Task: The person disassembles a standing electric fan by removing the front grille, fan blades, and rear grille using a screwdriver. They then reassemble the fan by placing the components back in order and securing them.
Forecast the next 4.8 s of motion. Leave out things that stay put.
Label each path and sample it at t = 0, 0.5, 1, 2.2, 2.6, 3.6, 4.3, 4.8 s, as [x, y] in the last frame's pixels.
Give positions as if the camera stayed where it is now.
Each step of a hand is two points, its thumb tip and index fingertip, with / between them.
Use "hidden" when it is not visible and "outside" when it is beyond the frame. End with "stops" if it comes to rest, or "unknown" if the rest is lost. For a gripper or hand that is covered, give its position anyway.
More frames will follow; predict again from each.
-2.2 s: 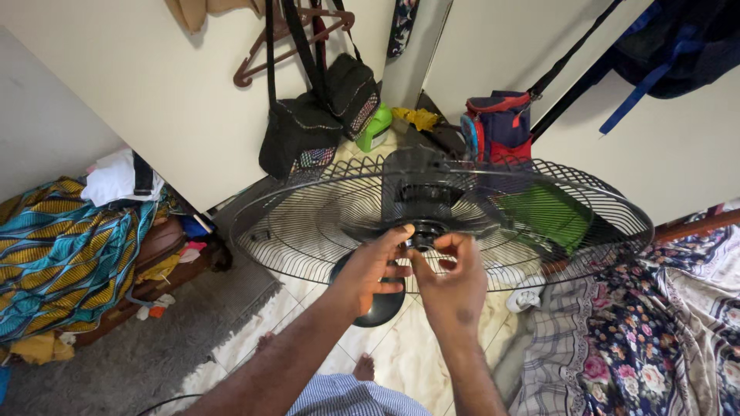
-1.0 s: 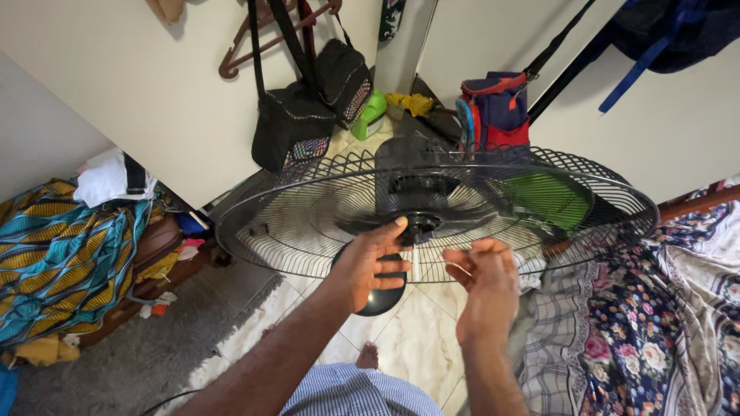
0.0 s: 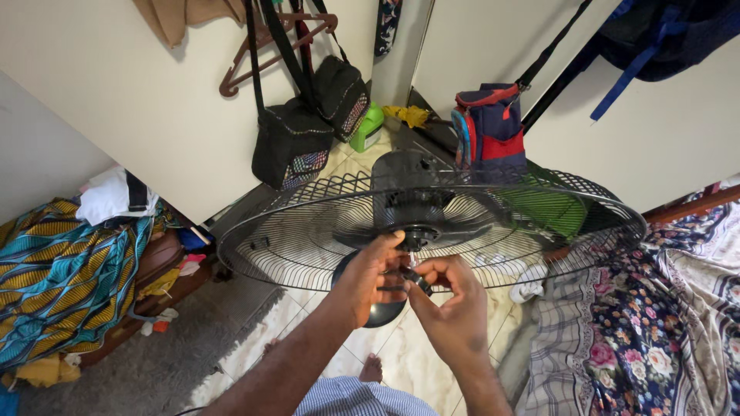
black plastic lock nut: [416, 281] [416, 301] [440, 300] [457, 282] [457, 308] [384, 409] outside outside
thin black washer ring: [415, 239] [413, 250] [407, 255] [410, 270] [407, 278] [372, 408] outside outside
left hand: [396, 237]/[408, 256] [395, 246]/[405, 259] [393, 248]/[400, 258] [393, 257]/[398, 275] [395, 272]/[393, 273] outside/[363, 401] outside outside
right hand: [412, 285]/[423, 271] [408, 310]/[417, 296] [448, 295]/[441, 281] [427, 276]/[428, 269] [447, 273]/[450, 265] outside/[403, 403] outside outside

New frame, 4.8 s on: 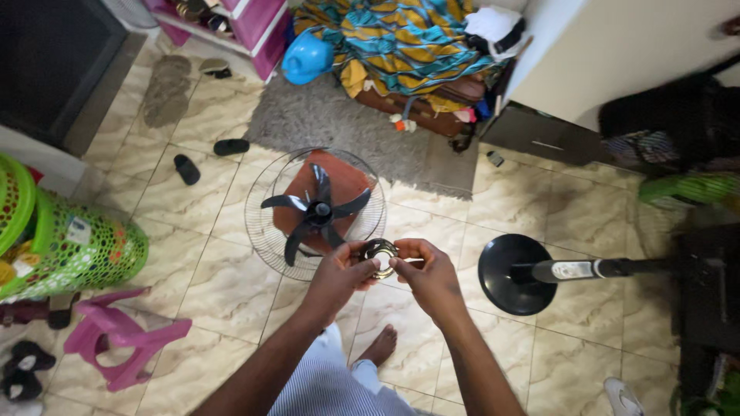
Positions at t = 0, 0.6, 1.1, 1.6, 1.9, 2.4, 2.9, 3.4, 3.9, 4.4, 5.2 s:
black wire rear fan grille: [694, 208] [694, 208] [694, 208] [694, 208] [694, 208] [694, 208] [694, 208] outside outside outside outside
left hand: [375, 262]/[373, 248] [319, 225]/[318, 223] [320, 218]/[312, 211] [337, 202]/[343, 202] [388, 182]/[397, 181] [519, 204]/[525, 201] [572, 156]/[562, 154] outside outside/[703, 92] outside/[712, 98] [705, 103]/[696, 111]
right hand: [392, 261]/[395, 246] [327, 212]/[331, 209] [329, 216]/[333, 216] [342, 196]/[347, 190] [399, 200]/[409, 190] [644, 326]/[651, 315] outside/[735, 391] outside outside outside outside

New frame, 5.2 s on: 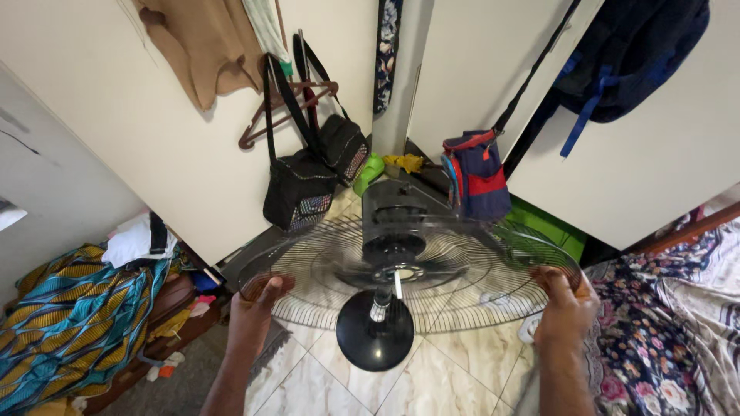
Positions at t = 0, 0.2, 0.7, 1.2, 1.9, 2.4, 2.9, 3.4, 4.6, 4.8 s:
black wire rear fan grille: [401, 274] [401, 281] [392, 308] [387, 322] [359, 368] [359, 404] [348, 414] outside outside outside
left hand: [277, 281]/[284, 278] [282, 295]/[284, 285] [254, 321]/[259, 312] [259, 332]/[265, 321] [244, 357]/[250, 351] [217, 396]/[222, 381] outside outside outside outside
right hand: [552, 270]/[550, 264] [562, 281]/[558, 275] [542, 298]/[530, 291] [541, 319]/[529, 309] [515, 396]/[508, 375] [502, 399]/[504, 386] [497, 377]/[489, 373] outside outside outside

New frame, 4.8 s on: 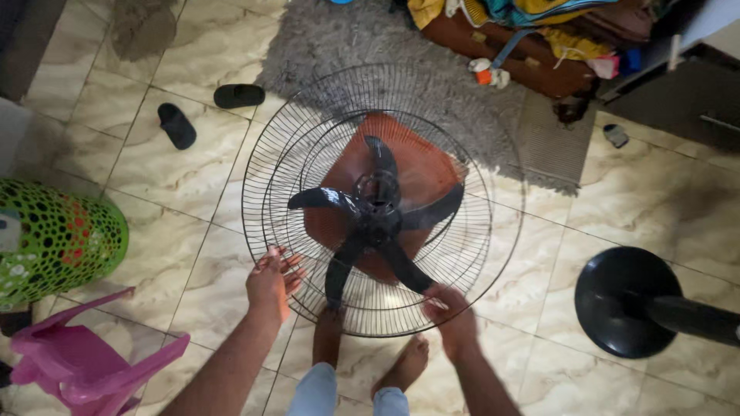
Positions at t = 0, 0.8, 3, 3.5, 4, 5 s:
right hand: [427, 307]/[429, 293] [376, 256]/[377, 254] unknown

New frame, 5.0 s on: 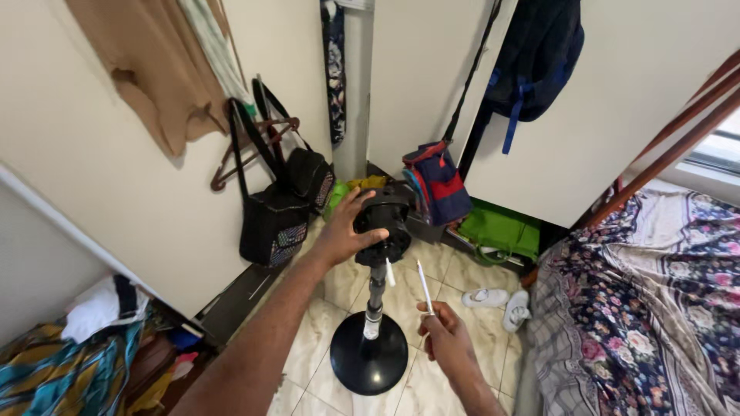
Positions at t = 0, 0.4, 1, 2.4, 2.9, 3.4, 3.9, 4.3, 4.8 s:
purple-handled screwdriver: [428, 300] [419, 261] [393, 240] [392, 222] [382, 199] [378, 196] [379, 202] [386, 222] [388, 256]
left hand: [384, 240]/[366, 193] [385, 214]/[368, 194] [362, 202]/[348, 192] [363, 196]/[346, 185] [352, 172]/[341, 169] [351, 170]/[339, 168] [350, 170]/[339, 167] [351, 171]/[341, 167] [358, 184]/[345, 177]
right hand: [428, 318]/[421, 310] [411, 270]/[416, 258] [385, 249]/[386, 237] [378, 227]/[386, 227] [369, 203]/[375, 211] [366, 200]/[372, 209] [371, 209]/[373, 210] [382, 230]/[382, 221] [387, 263]/[389, 256]

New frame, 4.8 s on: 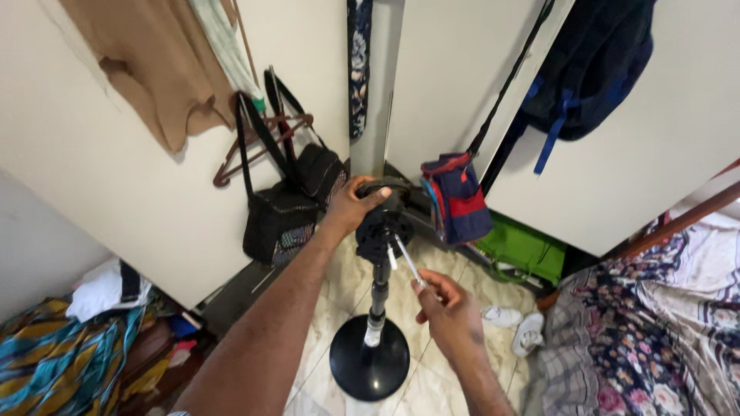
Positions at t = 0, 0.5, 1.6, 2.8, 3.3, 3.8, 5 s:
purple-handled screwdriver: [417, 277] [418, 283] [409, 282] [412, 287] [422, 300] [421, 292] [419, 303]
left hand: [387, 194]/[372, 183] [391, 200]/[373, 184] [394, 204]/[372, 187] [398, 213]/[384, 189] [400, 210]/[387, 188] [408, 206]/[394, 184] [397, 203]/[371, 177]
right hand: [416, 286]/[418, 277] [418, 294]/[421, 283] [411, 291]/[415, 278] [417, 296]/[416, 284] [432, 297]/[421, 284] [427, 302]/[434, 293] [433, 307]/[406, 302]

